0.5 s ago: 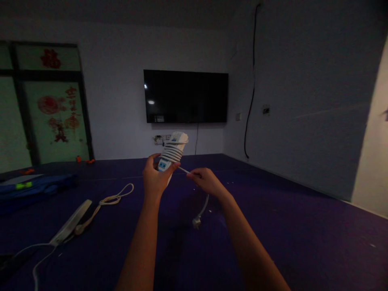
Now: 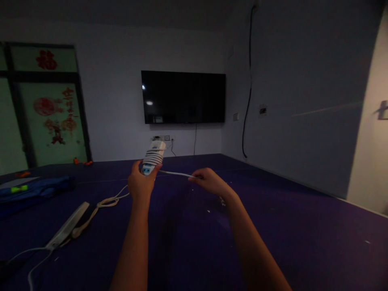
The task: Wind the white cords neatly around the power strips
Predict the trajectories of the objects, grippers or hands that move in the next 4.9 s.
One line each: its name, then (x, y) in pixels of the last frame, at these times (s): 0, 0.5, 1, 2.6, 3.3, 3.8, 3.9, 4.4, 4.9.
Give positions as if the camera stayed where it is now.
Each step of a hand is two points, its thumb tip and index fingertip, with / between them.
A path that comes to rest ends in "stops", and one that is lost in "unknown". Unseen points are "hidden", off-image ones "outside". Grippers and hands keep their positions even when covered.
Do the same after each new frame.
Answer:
white power strip with blue sockets: (155, 157) (180, 164) (216, 182) (216, 176) (177, 152) (175, 151) (176, 149) (185, 157) (195, 158)
left hand: (160, 164)/(143, 162) (182, 170)/(168, 164) (210, 195)/(205, 178) (203, 189)/(186, 167) (181, 164)/(161, 159) (172, 162)/(163, 157) (174, 164)/(165, 156) (188, 172)/(176, 163) (197, 179)/(188, 164)
right hand: (188, 179)/(191, 186) (195, 169)/(197, 177) (212, 165)/(208, 168) unknown

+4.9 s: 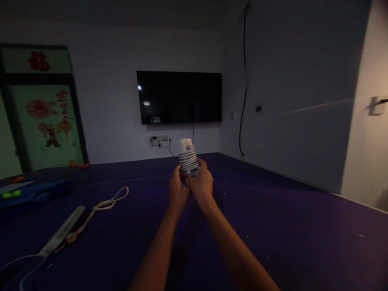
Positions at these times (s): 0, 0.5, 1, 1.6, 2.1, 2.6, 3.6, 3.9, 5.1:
white power strip with blue sockets: (189, 158) (220, 183) (229, 192) (231, 195) stops
left hand: (193, 179)/(184, 164) (177, 183)/(161, 162) (161, 173)/(147, 163) (166, 173)/(156, 165) (166, 173)/(157, 166) (155, 170)/(153, 180) unknown
right hand: (187, 174)/(197, 161) (226, 190)/(229, 186) (233, 198)/(240, 195) (242, 188)/(246, 196) (256, 197)/(256, 202) (241, 184)/(241, 181) (176, 215)/(177, 215) stops

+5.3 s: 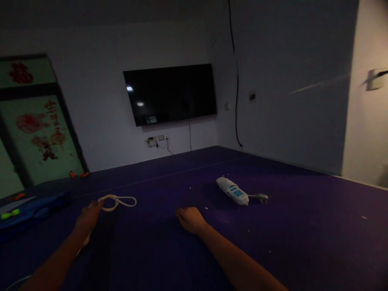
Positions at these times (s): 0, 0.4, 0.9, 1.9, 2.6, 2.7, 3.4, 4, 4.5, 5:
white power strip with red switch: (80, 238) (144, 208) (185, 231) (183, 237) (179, 243) (159, 256) (162, 252) (169, 248) stops
right hand: (178, 216)/(178, 217) (182, 206)/(181, 210) (184, 204)/(183, 193) (183, 209)/(182, 203) (182, 208)/(182, 207) (182, 194)/(180, 194) (177, 178)/(174, 171) (181, 179)/(175, 179) (179, 180)/(171, 175) (177, 179)/(170, 173)

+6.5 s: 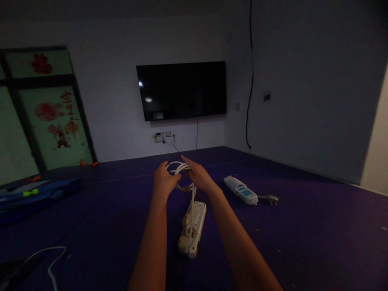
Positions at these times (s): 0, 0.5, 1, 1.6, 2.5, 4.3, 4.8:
left hand: (177, 175)/(168, 161) (178, 172)/(169, 158) (179, 175)/(174, 167) (174, 175)/(169, 163) (177, 177)/(178, 172) (177, 163)/(178, 168) (181, 166)/(184, 164)
right hand: (188, 170)/(180, 156) (188, 170)/(187, 153) (189, 170)/(189, 154) (187, 172)/(180, 155) (185, 170)/(182, 162) unknown

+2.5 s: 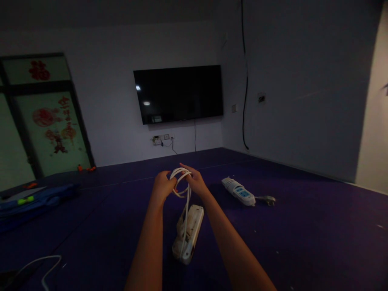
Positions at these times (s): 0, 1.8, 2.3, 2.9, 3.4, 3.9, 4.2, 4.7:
white power strip with red switch: (189, 232) (187, 232) (189, 228) (191, 224) (196, 214) (199, 223) stops
left hand: (174, 180)/(175, 175) (173, 166)/(174, 171) (177, 169)/(180, 167) (169, 166)/(171, 165) (164, 172)/(163, 173) (162, 167)/(158, 174) (159, 162)/(158, 168) (141, 159)/(148, 174)

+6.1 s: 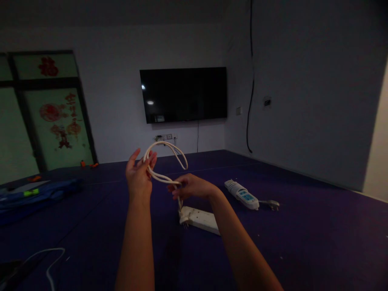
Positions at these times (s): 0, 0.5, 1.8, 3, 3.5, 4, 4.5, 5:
white power strip with red switch: (203, 221) (205, 223) (203, 226) (202, 226) (201, 224) (190, 198) (187, 176) (169, 156)
left hand: (150, 158)/(140, 150) (149, 156)/(136, 149) (130, 162)/(127, 153) (131, 177)/(113, 173) unknown
right hand: (172, 197)/(169, 192) (176, 202)/(168, 187) (200, 170)/(199, 174) (186, 235)/(172, 214) (185, 235)/(181, 225) (184, 180)/(183, 171) (193, 160)/(195, 151) (190, 162)/(190, 151)

